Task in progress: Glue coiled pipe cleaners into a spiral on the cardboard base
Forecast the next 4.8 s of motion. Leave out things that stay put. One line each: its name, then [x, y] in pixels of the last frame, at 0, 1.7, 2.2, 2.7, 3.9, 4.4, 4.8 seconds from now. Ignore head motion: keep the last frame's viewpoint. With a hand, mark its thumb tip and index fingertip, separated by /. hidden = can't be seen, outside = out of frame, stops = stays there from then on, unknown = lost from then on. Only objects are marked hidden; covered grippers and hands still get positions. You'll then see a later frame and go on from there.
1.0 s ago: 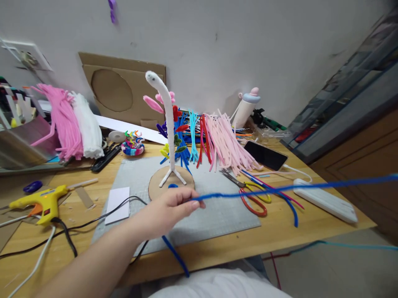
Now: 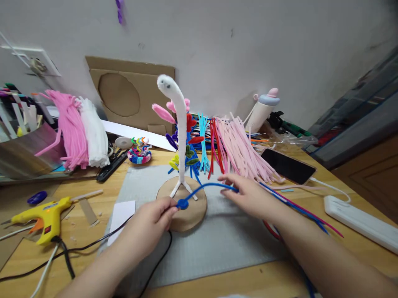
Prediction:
long blue pipe cleaner: [218, 185] [230, 241] [231, 235] [231, 232] stops
yellow hot glue gun: [49, 215] [81, 216] [142, 201] [148, 202] [166, 190] stops
left hand: [178, 209]/[177, 220] [88, 235]/[68, 226] [149, 206]/[139, 231] [140, 201]/[149, 190] [172, 196]/[162, 195] stops
right hand: [220, 192]/[214, 183] [201, 190]/[202, 198] [203, 185]/[204, 192] stops

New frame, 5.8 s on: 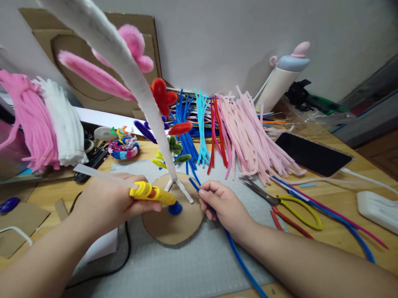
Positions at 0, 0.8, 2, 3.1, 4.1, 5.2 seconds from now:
long blue pipe cleaner: [237, 256] [237, 257] [240, 259] [239, 257] [238, 260] [248, 277]
yellow hot glue gun: [151, 194] [138, 208] [160, 213] [152, 211] [83, 208] [109, 209]
left hand: [159, 204]/[147, 198] [146, 214]/[129, 212] [171, 224]/[148, 210] [162, 221]/[142, 209] [73, 241]/[72, 209] [159, 217]/[168, 206]
right hand: [199, 190]/[201, 197] [198, 190]/[201, 197] [199, 190]/[201, 196] [198, 190]/[200, 196] [197, 192]/[199, 198] [191, 206]/[188, 203]

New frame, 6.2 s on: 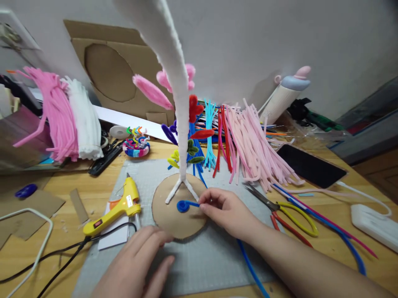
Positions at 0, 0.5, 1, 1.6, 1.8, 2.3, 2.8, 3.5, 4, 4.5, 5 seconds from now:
long blue pipe cleaner: [248, 261] outside outside [131, 264] [138, 259] [140, 253] [141, 254] [141, 255] [142, 256] [141, 258] [127, 274]
right hand: [199, 207]/[199, 207] [240, 245]/[228, 252] [197, 196]/[194, 195] [195, 191]/[189, 191] [203, 183]/[198, 184] [198, 188]/[192, 195] [201, 190]/[188, 200] [203, 192]/[193, 197] [201, 198]/[192, 204] [196, 204]/[191, 208] [184, 209]/[180, 211]

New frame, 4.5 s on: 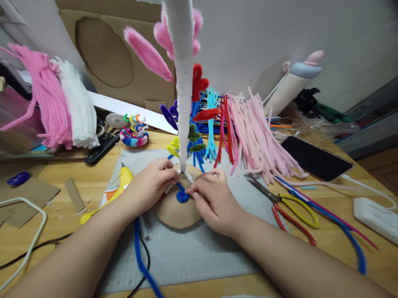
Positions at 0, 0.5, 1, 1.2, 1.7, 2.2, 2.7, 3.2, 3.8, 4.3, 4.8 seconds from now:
long blue pipe cleaner: [137, 247] [122, 262] outside outside [160, 229] outside [284, 232] [281, 293] [191, 259] [189, 262] [189, 265]
left hand: [174, 179]/[178, 183] [170, 187]/[173, 190] [163, 201]/[176, 199] [166, 202]/[177, 201] [162, 234]/[172, 214] [148, 295]/[171, 273] [211, 247]/[203, 246] [219, 263]/[222, 264] [169, 198]/[177, 194] [171, 200]/[179, 193] [173, 202]/[180, 195]
right hand: [195, 194]/[190, 197] [183, 198]/[179, 201] [184, 200]/[179, 204] [183, 200]/[179, 203] [183, 202]/[179, 205] [184, 204]/[181, 207] [183, 202]/[183, 205] [180, 209]/[181, 207] [185, 205]/[179, 203] [185, 205]/[179, 203] [179, 212]/[180, 207]

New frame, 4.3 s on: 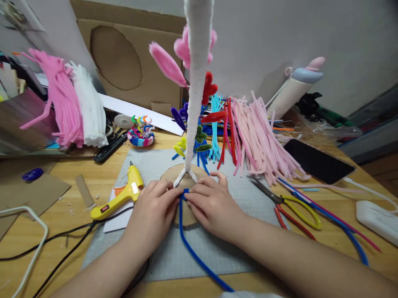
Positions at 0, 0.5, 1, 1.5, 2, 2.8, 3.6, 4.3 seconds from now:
long blue pipe cleaner: [194, 256] [195, 258] [206, 269] [267, 281] [259, 263] [258, 260] [265, 266] [269, 269]
left hand: [176, 197]/[185, 191] [178, 200]/[185, 192] [180, 199]/[184, 194] [180, 200]/[183, 195] [179, 200]/[184, 194] [183, 201]/[189, 197] [187, 197]/[191, 194] [187, 195]/[191, 190]
right hand: [190, 202]/[184, 201] [185, 209]/[186, 204] [180, 227]/[184, 202] [204, 221]/[185, 201] [201, 200]/[185, 205] [200, 199]/[189, 205] [208, 197]/[195, 199] [205, 196]/[202, 199]

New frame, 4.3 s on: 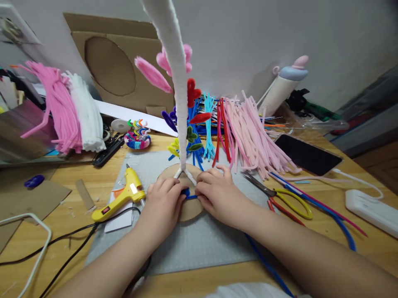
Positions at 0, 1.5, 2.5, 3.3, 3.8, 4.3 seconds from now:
long blue pipe cleaner: [260, 257] [253, 229] [261, 220] [250, 214] [269, 225] [258, 231]
right hand: [200, 193]/[198, 196] [215, 198]/[206, 194] [210, 185]/[206, 188] [199, 174]/[195, 177] [208, 184]/[214, 187] [194, 176]/[195, 177]

